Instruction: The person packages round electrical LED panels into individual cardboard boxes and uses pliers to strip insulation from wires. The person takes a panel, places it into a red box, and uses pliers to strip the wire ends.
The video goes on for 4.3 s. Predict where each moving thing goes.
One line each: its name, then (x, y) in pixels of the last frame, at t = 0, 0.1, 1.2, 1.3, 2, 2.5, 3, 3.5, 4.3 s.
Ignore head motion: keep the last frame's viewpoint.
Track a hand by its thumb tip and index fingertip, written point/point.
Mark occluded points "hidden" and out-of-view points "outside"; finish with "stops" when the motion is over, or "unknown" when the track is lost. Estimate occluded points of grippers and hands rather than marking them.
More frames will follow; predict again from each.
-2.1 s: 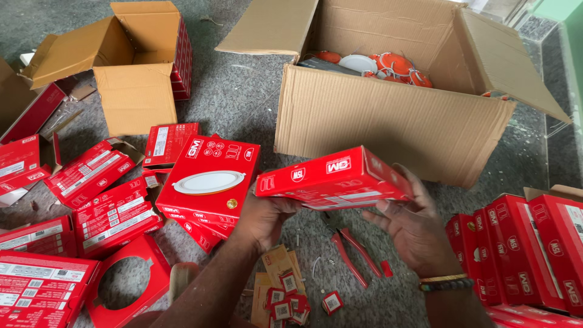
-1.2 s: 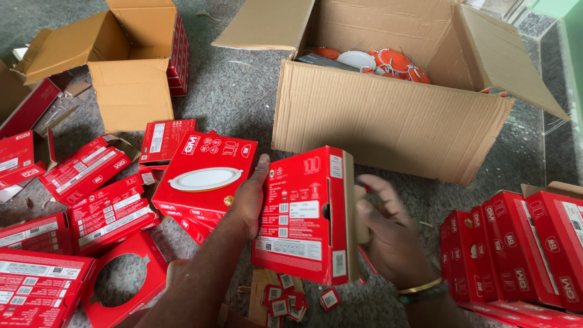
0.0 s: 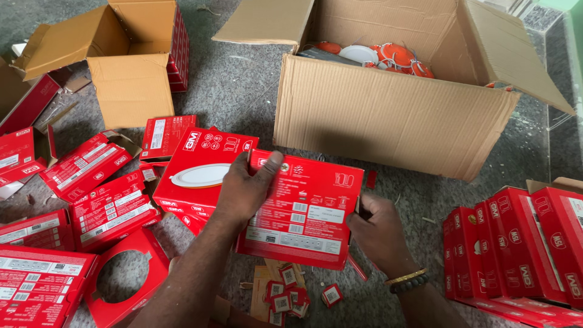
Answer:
red GM light box with torn flap: (301, 210) (300, 210) (317, 241) (311, 235) (360, 218) (352, 198) (354, 199) (381, 171) (321, 247)
left hand: (282, 156)/(268, 166) (290, 168)/(267, 161) (309, 216)/(294, 189) (304, 207)/(285, 180) (371, 227)/(330, 169) (325, 201)/(329, 206) (318, 206)/(316, 202) (324, 189)/(326, 184) (335, 225)/(351, 190)
right hand: (344, 211)/(339, 209) (343, 215)/(340, 214) (348, 224)/(353, 211) (341, 221)/(353, 212) (372, 213)/(338, 195) (363, 200)/(346, 192) (362, 199)/(351, 189) (384, 185)/(379, 167) (339, 236)/(329, 216)

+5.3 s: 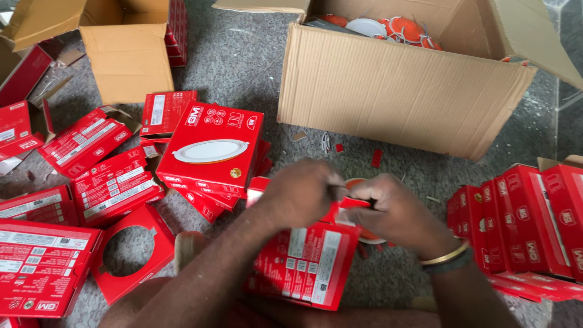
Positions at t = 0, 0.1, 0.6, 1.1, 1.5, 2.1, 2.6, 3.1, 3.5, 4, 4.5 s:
red GM light box with torn flap: (305, 255) (306, 256) (299, 252) (298, 159) (333, 129) (299, 115) hidden hidden hidden hidden hidden
round orange and white LED panel: (366, 219) (366, 219) (366, 219) (366, 219) (366, 219) (366, 219) (366, 219) (366, 219) (366, 219) (366, 219) (347, 207)
small red QR-code tab: hidden hidden (326, 203) (378, 186) (362, 223) (358, 197) (345, 199) (347, 224) (344, 209) (316, 259) (287, 275)
left hand: (338, 195)/(338, 193) (338, 202)/(340, 195) (328, 186)/(331, 186) (367, 227)/(364, 159) (345, 194)/(358, 159) (333, 171)/(328, 133) (320, 182)/(325, 180) (347, 220)/(334, 222) (340, 187)/(340, 203) (111, 119)/(138, 118) (254, 125)/(263, 126)
right hand: (340, 218)/(350, 224) (342, 227)/(345, 226) (334, 218)/(347, 216) (373, 182)/(368, 186) (359, 204)/(351, 205) (351, 203)/(346, 200) (357, 194)/(357, 188) (336, 230)/(350, 242) (336, 216)/(347, 222) (322, 260)/(321, 259) (339, 226)/(346, 219)

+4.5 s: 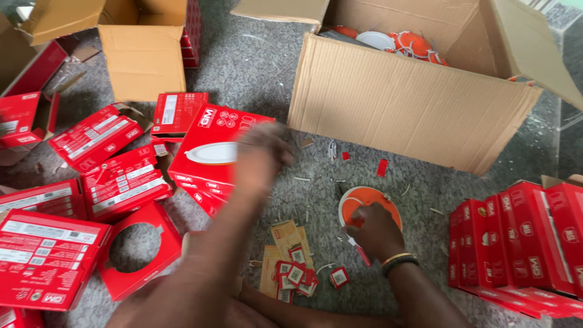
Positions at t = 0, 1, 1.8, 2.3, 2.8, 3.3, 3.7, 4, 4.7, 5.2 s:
round orange and white LED panel: (368, 211) (343, 198) (309, 204) (306, 205) (303, 206) (298, 207) (329, 228) (326, 223) (311, 224) (298, 181)
red-handled pliers: (364, 255) (371, 240) (404, 201) (372, 206) (364, 206) (364, 204) (371, 210) (363, 211) (366, 208) (369, 209)
left hand: (273, 127)/(281, 128) (334, 232)/(333, 231) (322, 153)/(323, 150) (332, 166)/(330, 170) (335, 175)/(331, 178) (344, 178)/(339, 181) (357, 195)/(340, 192) (348, 189)/(334, 188) (339, 181)/(338, 185) (337, 185)/(331, 186)
right hand: (348, 230)/(355, 223) (368, 257)/(381, 237) (397, 223)/(395, 220) (379, 244)/(357, 213) (369, 238)/(351, 212) (364, 241)/(358, 233) (375, 242)/(358, 224) (361, 243)/(347, 221) (374, 241)/(355, 218) (379, 246)/(354, 216)

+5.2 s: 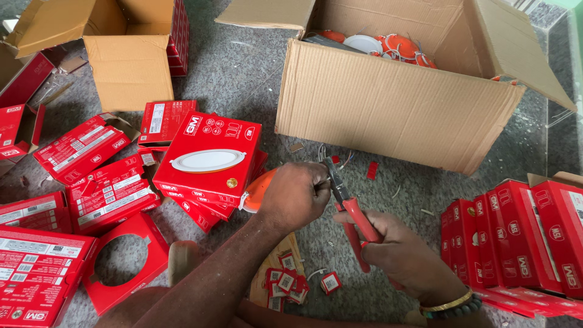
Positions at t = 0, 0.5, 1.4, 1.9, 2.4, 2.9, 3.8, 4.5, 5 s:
round orange and white LED panel: (260, 191) (270, 211) (289, 247) (286, 237) (296, 221) (300, 223) (289, 229) (294, 260) (294, 250)
left hand: (320, 190)/(314, 191) (322, 181)/(318, 186) (342, 202)/(323, 199) (330, 194)/(317, 189) (321, 181)/(322, 194) (340, 198)/(318, 196) (326, 194)/(314, 189) (353, 244)/(327, 204) (341, 220)/(310, 201)
right hand: (363, 250)/(338, 221) (358, 248)/(338, 224) (367, 252)/(343, 226) (345, 255)/(327, 219) (359, 253)/(334, 219) (362, 245)/(344, 231) (337, 252)/(326, 220) (362, 257)/(353, 244) (347, 253)/(339, 239)

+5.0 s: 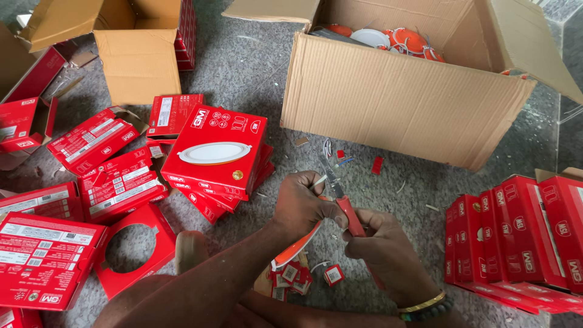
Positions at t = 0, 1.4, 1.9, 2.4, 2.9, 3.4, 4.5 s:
round orange and white LED panel: (296, 244) (284, 235) (293, 245) (314, 237) (308, 241) (319, 238) (288, 221)
red-handled pliers: (348, 211) (359, 219) (347, 219) (419, 185) (385, 177) (380, 181) (348, 205)
left hand: (344, 215)/(313, 196) (338, 207)/(330, 205) (334, 211)/(312, 204) (337, 191)/(326, 200) (340, 193)/(339, 201) (342, 184)/(343, 192) (323, 166)/(321, 171)
right hand: (349, 248)/(342, 234) (363, 248)/(349, 239) (352, 250)/(333, 229) (402, 210)/(397, 187) (358, 192)/(358, 194) (363, 190)/(361, 188) (352, 231)/(340, 217)

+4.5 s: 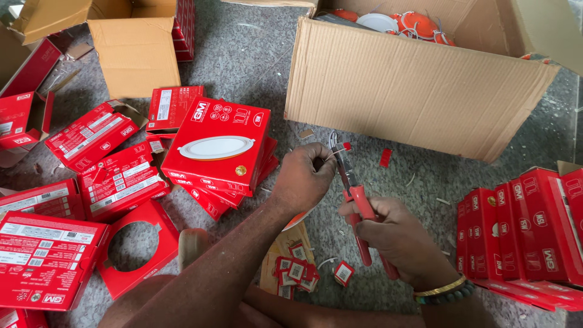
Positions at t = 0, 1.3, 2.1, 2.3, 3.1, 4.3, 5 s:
round orange and white LED panel: (296, 218) (314, 206) (313, 221) (310, 225) (308, 233) (456, 25) (422, 27)
red-handled pliers: (359, 202) (382, 199) (373, 202) (374, 204) (377, 203) (382, 227) hidden
closed red GM light box: (217, 144) (217, 144) (217, 144) (217, 144) (217, 144) (224, 146) (293, 168)
left hand: (333, 162)/(330, 166) (325, 149)/(332, 157) (357, 186)/(336, 180) (362, 193)/(336, 184) (354, 173)/(307, 178) (240, 166)/(177, 130) (270, 141)/(271, 134)
right hand: (363, 229)/(350, 214) (377, 224)/(363, 196) (372, 227)/(362, 224) (372, 233)/(358, 221) (368, 220)/(363, 218) (425, 162)/(408, 152) (311, 214)/(346, 143)

